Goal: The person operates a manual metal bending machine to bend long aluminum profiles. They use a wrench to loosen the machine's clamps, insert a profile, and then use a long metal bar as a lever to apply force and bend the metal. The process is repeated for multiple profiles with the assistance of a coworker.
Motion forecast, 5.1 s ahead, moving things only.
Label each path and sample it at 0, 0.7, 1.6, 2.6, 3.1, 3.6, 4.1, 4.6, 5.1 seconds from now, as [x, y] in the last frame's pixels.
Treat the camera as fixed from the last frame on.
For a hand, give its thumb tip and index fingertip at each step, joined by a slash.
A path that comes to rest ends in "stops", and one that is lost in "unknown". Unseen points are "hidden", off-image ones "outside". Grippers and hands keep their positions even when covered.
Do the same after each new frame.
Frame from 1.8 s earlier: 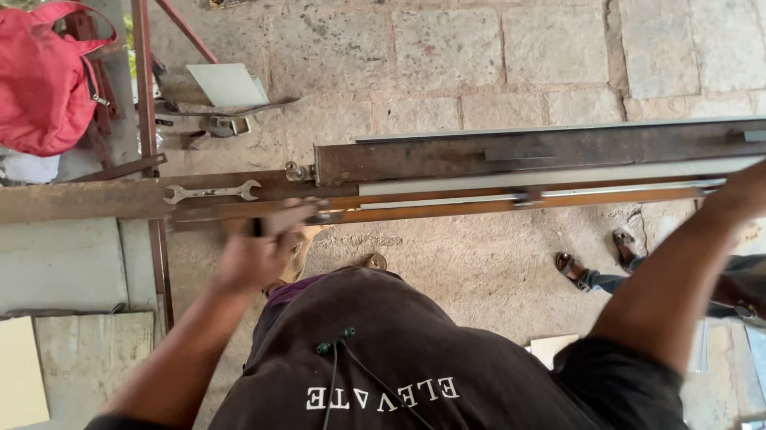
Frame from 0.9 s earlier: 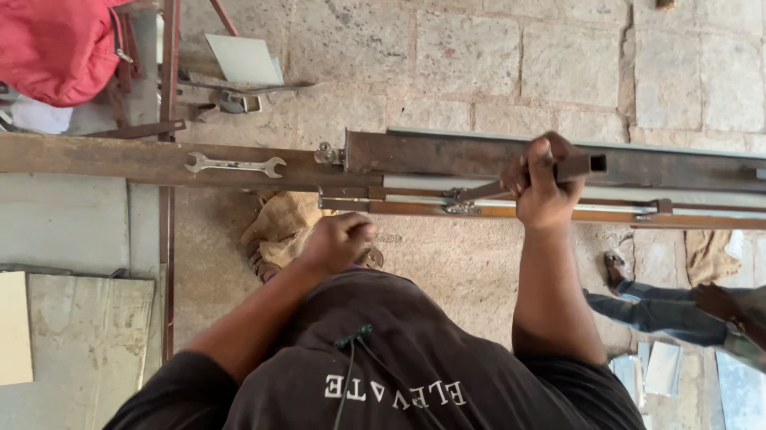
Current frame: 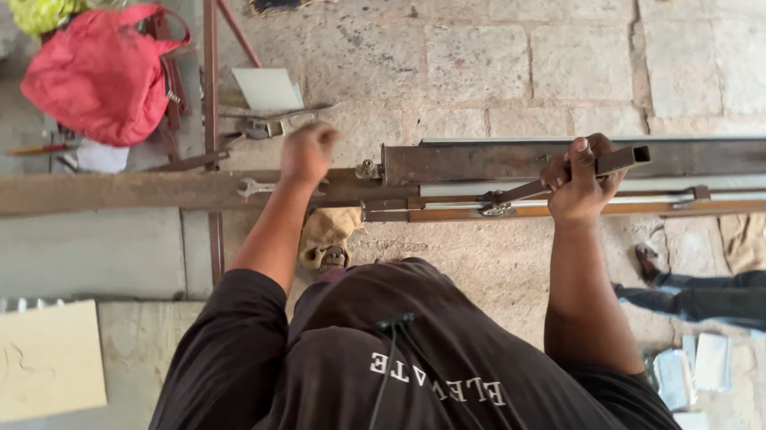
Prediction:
square steel tube lever: [572, 176] [568, 183] [560, 175] [565, 183] [561, 180] [559, 188] [552, 191] stops
long orange-brown hinged bending bar: [634, 205] [612, 187] [629, 195] [646, 217] [647, 205] [644, 207] [629, 208] [630, 204] [631, 212]
left hand: [349, 142]/[343, 136] [355, 154]/[356, 144] [355, 171]/[354, 157] [370, 190]/[368, 172] [357, 155]/[357, 145] [354, 156]/[358, 147] [357, 164]/[355, 153] [359, 153]/[355, 139] [363, 162]/[357, 153]
right hand: [583, 137]/[580, 161] [586, 144]/[582, 164] [564, 142]/[568, 159] [575, 152]/[574, 168] [565, 145]/[569, 166] [571, 154]/[570, 175] [566, 155]/[562, 181] stops

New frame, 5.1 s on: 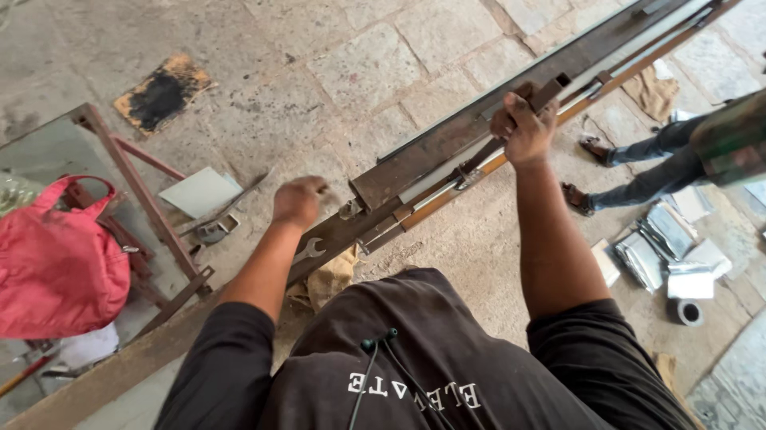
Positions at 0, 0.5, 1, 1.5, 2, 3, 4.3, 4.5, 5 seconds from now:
square steel tube lever: [515, 125] [518, 118] [519, 114] [512, 110] [517, 113] [565, 115] [549, 122] [547, 115] [546, 100]
long orange-brown hinged bending bar: [580, 102] [579, 96] [582, 98] [576, 92] [575, 95] [562, 90] [578, 91] [576, 98] [577, 106]
steel clamp bolt: [348, 210] [345, 209] [353, 200] [351, 204] [356, 203] [382, 203] [382, 217] [382, 217] [390, 215]
long silver sheet metal profile: [533, 64] [533, 64] [533, 64] [533, 64] [533, 64] [536, 46] [549, 62] stops
left hand: [338, 198]/[327, 194] [345, 206]/[338, 199] [357, 207]/[347, 197] [363, 215]/[339, 205] [360, 210]/[352, 201] [383, 210]/[380, 195] [410, 245]/[370, 219] [413, 236]/[373, 217] [392, 219]/[377, 213]
right hand: [509, 90]/[515, 111] [510, 86]/[521, 108] [510, 80]/[523, 101] [503, 76]/[515, 98] [510, 75]/[520, 95] [482, 172]/[512, 138] [477, 168]/[494, 139] [479, 169]/[492, 140] [481, 165]/[486, 141]

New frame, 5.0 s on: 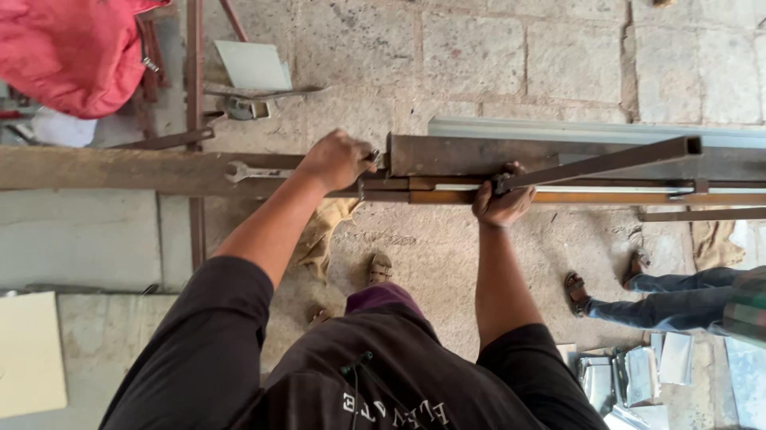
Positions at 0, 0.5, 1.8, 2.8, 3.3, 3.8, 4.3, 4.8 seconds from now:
silver open-ended wrench: [273, 173] [274, 154] [346, 116] [347, 176] [337, 165] [356, 178] [326, 162] [310, 153]
square steel tube lever: [598, 165] [597, 160] [578, 169] [579, 173] [581, 178] stops
long orange-brown hinged bending bar: [622, 192] [624, 194] [630, 196] [633, 208] stops
left hand: [376, 168]/[370, 155] [296, 152]/[300, 151] [368, 130]/[356, 126] [351, 177]/[351, 167] [343, 185]/[347, 164] [365, 181]/[361, 179] [329, 167]/[339, 157] [338, 158]/[352, 142]

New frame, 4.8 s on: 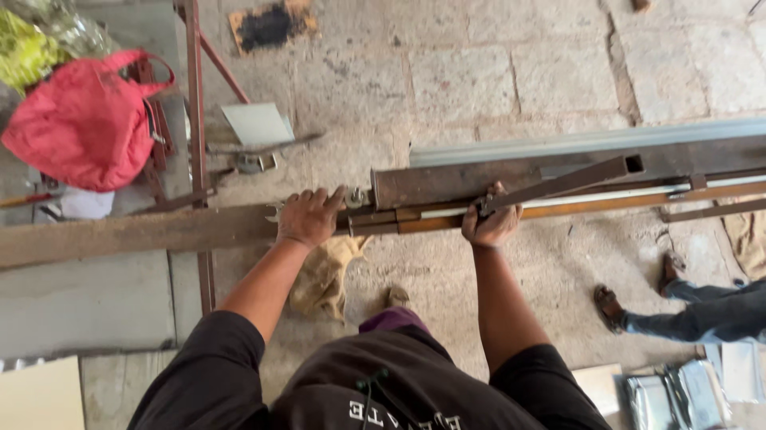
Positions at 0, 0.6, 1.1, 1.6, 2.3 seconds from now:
silver open-ended wrench: [309, 205] [316, 195] [281, 218] [265, 228] [265, 228]
square steel tube lever: [560, 184] [560, 196] [560, 190] [517, 199] [510, 160]
left hand: [335, 205]/[345, 187] [327, 200]/[355, 190] [307, 218]/[311, 197] [314, 200]/[307, 182] [544, 162]/[525, 171]
right hand: [476, 204]/[500, 187] [474, 210]/[496, 192] [471, 207]/[493, 190] [455, 212]/[475, 195] [444, 213]/[472, 184]

